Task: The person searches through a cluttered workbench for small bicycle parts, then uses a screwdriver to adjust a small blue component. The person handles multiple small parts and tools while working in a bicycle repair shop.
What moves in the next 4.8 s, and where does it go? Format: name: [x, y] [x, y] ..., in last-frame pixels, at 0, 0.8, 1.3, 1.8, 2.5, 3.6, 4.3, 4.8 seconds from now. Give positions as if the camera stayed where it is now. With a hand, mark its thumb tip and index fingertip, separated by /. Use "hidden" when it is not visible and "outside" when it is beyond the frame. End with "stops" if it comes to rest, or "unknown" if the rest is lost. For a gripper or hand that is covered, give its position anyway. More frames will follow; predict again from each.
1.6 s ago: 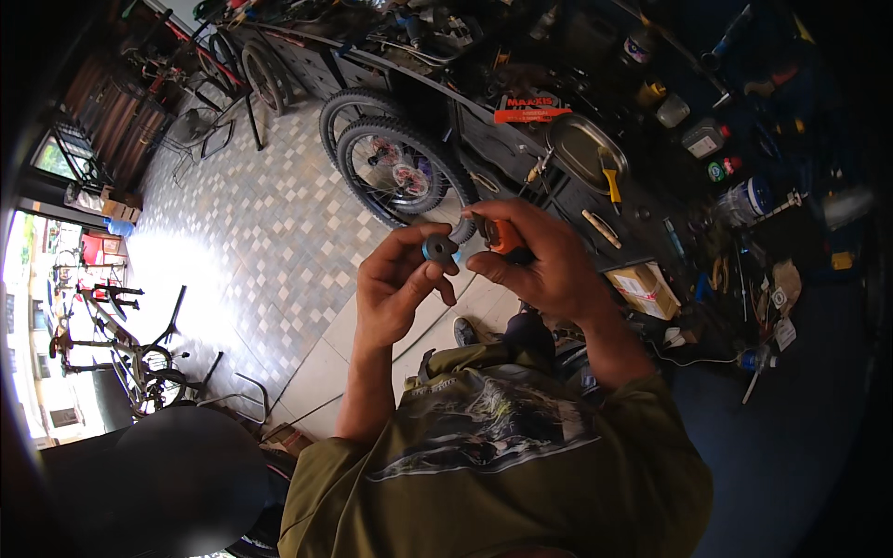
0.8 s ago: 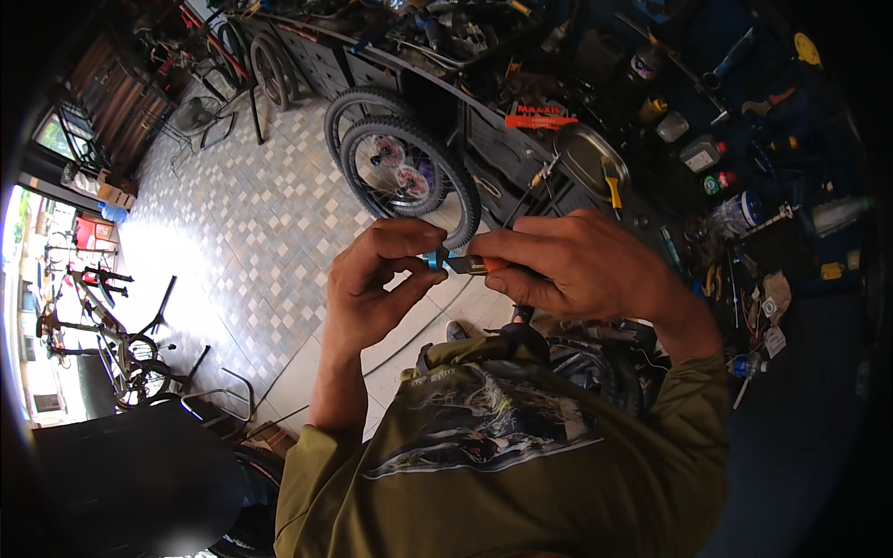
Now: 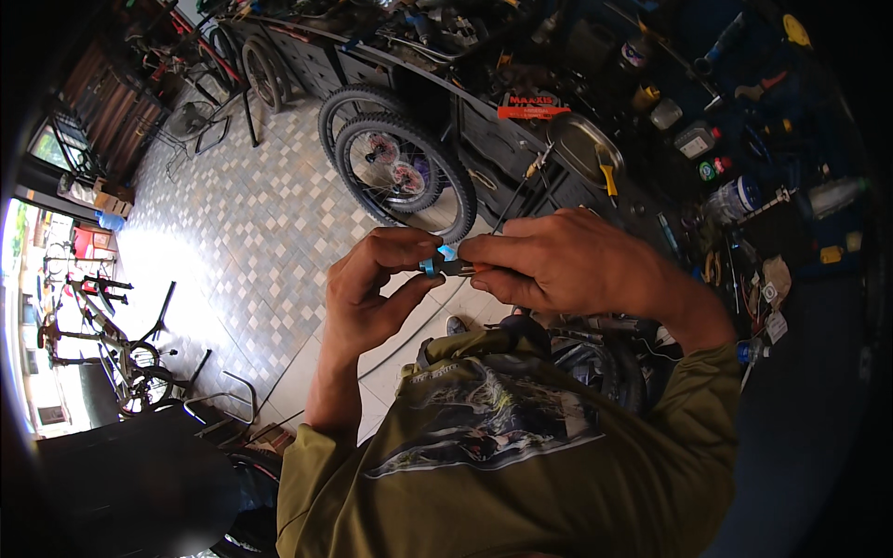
small round blue and black component: [433, 265] [438, 264] [445, 265] [441, 259] [465, 252] [467, 266] [461, 255] [465, 258]
orange and black utility knife: [481, 268] [501, 252] [504, 257] [539, 228] [521, 247] [508, 273] [516, 264] [514, 265]
left hand: [432, 281]/[423, 254] [439, 284]/[429, 250] [444, 280]/[440, 260] [412, 247]/[451, 257] [465, 279]/[453, 218] [467, 283]/[470, 244] [459, 274]/[464, 233] [463, 276]/[467, 234]
right hand: [485, 283]/[490, 263] [502, 275]/[484, 243] [515, 266]/[497, 243] [514, 267]/[520, 204] [486, 282]/[485, 225] [511, 292]/[508, 272] [523, 281]/[524, 253] [523, 280]/[525, 252]

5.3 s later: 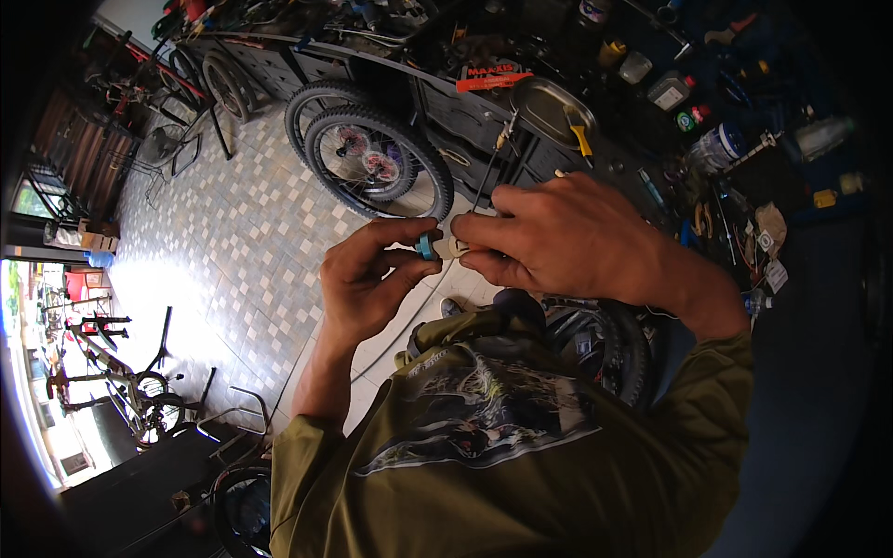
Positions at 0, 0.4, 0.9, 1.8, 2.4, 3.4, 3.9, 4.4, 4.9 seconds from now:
small round blue and black component: [426, 247] [432, 251] [432, 249] [429, 256] [425, 249] [413, 210] [439, 250] [457, 279] [457, 279]
orange and black utility knife: [466, 247] [494, 231] [480, 252] [461, 262] [485, 238] [473, 231] [553, 203] [518, 240] [504, 299]
left hand: [428, 265]/[424, 226] [431, 272]/[429, 232] [432, 272]/[429, 230] [435, 276]/[430, 240] [432, 265]/[431, 235] [415, 219]/[431, 209] [370, 316]/[378, 327] [424, 362]/[418, 360] [470, 304]/[465, 301]
right hand: [482, 266]/[479, 234] [487, 249]/[484, 227] [486, 267]/[502, 252] [477, 277]/[491, 253] [488, 256]/[485, 229] [493, 240]/[489, 214] [547, 204]/[555, 198] [515, 241]/[523, 239] [494, 298]/[494, 295]

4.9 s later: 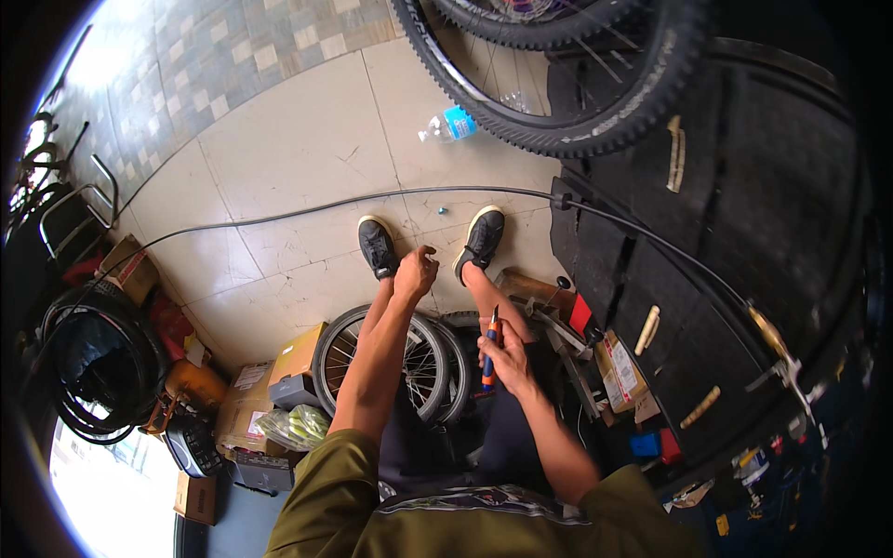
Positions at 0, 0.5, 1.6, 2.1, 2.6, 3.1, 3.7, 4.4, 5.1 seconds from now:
orange and black utility knife: [490, 352] [474, 329] hidden hidden hidden hidden hidden hidden hidden
left hand: [436, 266]/[431, 250] [440, 204]/[435, 192] unknown
right hand: [480, 339]/[481, 324] [462, 326]/[462, 309] unknown

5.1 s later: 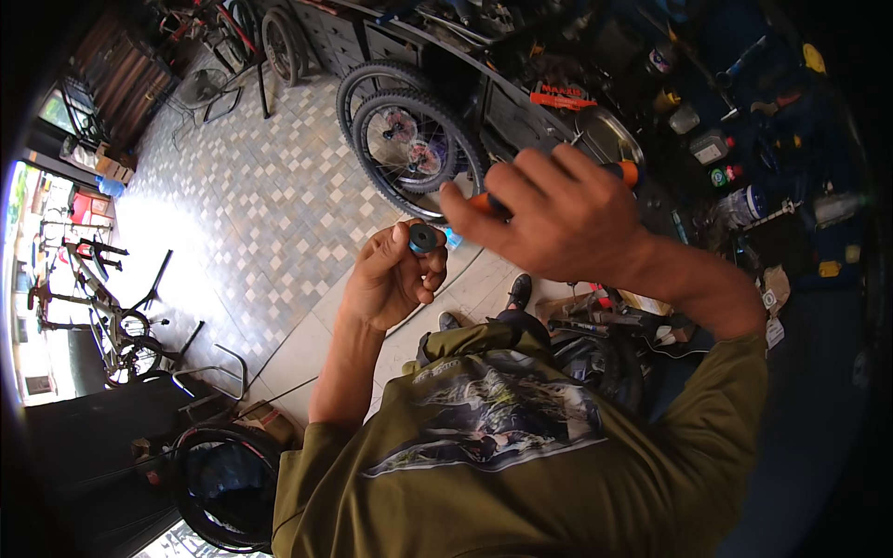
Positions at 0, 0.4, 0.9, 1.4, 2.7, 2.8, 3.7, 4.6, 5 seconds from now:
small round blue and black component: [421, 239] [433, 238] [444, 223] [433, 238] [438, 256] [437, 256] [419, 235] [422, 241] [395, 244]
orange and black utility knife: [495, 204] [496, 217] [501, 218] [494, 245] [479, 261] [477, 261] [509, 219] [480, 243] [473, 254]
left hand: [391, 219]/[429, 237] [395, 213]/[448, 238] [453, 257]/[418, 201] [441, 253]/[424, 210] [437, 271]/[431, 234] [437, 272]/[430, 233] [414, 250]/[419, 208] [387, 244]/[409, 219] [350, 220]/[390, 223]
right hand: [482, 208]/[487, 188] [468, 258]/[448, 211] [459, 239]/[458, 221] [497, 262]/[504, 221] [492, 275]/[499, 253] [494, 274]/[499, 251] [501, 243]/[495, 202] [431, 274]/[442, 222] [462, 270]/[462, 239]

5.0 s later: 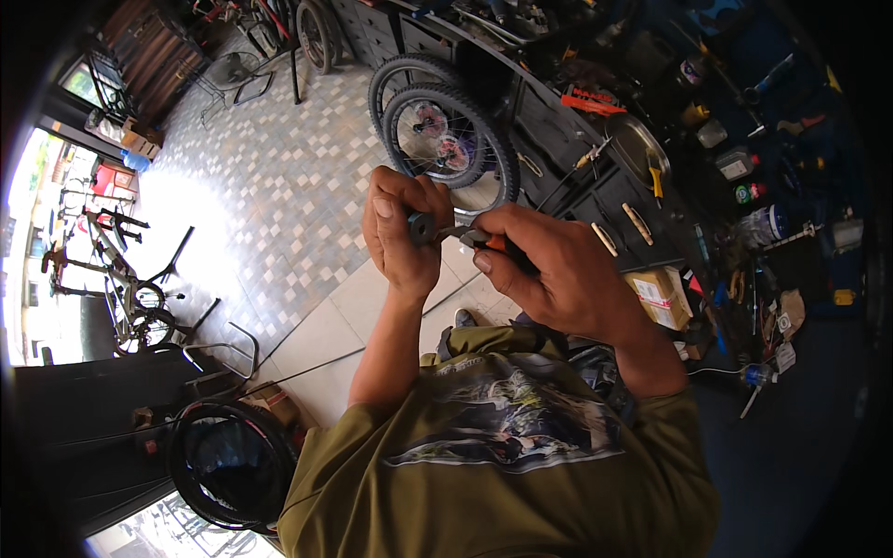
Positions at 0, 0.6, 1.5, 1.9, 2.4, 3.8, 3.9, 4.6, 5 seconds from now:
small round blue and black component: [420, 227] [429, 228] [437, 231] [439, 225] hidden [439, 204] [439, 203] [447, 216] [448, 224]
orange and black utility knife: [497, 243] [454, 225] [455, 224] [457, 226] [538, 288] [500, 196] [501, 196] [504, 210] [465, 221]
left hand: [378, 199]/[417, 207] [390, 188]/[416, 210] [392, 192]/[422, 212] [401, 199]/[422, 207] [413, 223]/[429, 216] [392, 163]/[427, 184] [391, 162]/[426, 184] [395, 188]/[430, 197] [402, 206]/[432, 204]
right hand: [485, 258]/[486, 228] [475, 251]/[477, 219] [474, 249]/[483, 219] [478, 239]/[489, 228] [474, 243]/[487, 278] [496, 213]/[498, 195] [496, 212]/[498, 194] [504, 233]/[503, 210] [491, 241]/[519, 236]

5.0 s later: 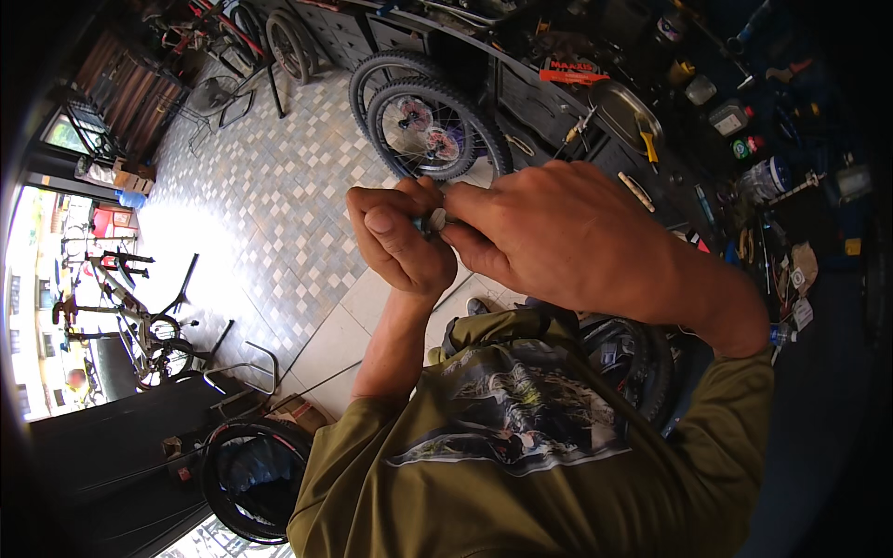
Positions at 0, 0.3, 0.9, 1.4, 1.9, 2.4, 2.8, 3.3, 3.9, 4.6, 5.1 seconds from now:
small round blue and black component: [421, 225] [424, 232] [432, 248] [440, 233] [448, 211] [469, 209] [467, 222] [454, 196] [463, 217] [466, 236] [472, 238]
orange and black utility knife: [440, 219] [445, 226] [539, 294] [542, 285] [535, 218] [531, 212] [538, 225] [562, 194] [513, 215] [497, 232] [499, 238]
left hand: [368, 215]/[405, 206] [378, 228]/[406, 211] [401, 260]/[411, 225] [421, 259]/[419, 218] [404, 162]/[442, 192] [407, 219]/[447, 195] [446, 247]/[440, 188] [446, 215]/[436, 170] [466, 246]/[450, 192] [470, 258]/[459, 212] [474, 263]/[459, 219]
right hand: [469, 237]/[500, 226] [463, 240]/[490, 239] [461, 253]/[489, 287] [483, 233]/[493, 296] [489, 251]/[485, 190] [485, 247]/[474, 191] [494, 256]/[486, 183] [535, 218]/[523, 176] [522, 246]/[534, 204] [512, 249]/[544, 225] [534, 253]/[557, 233]

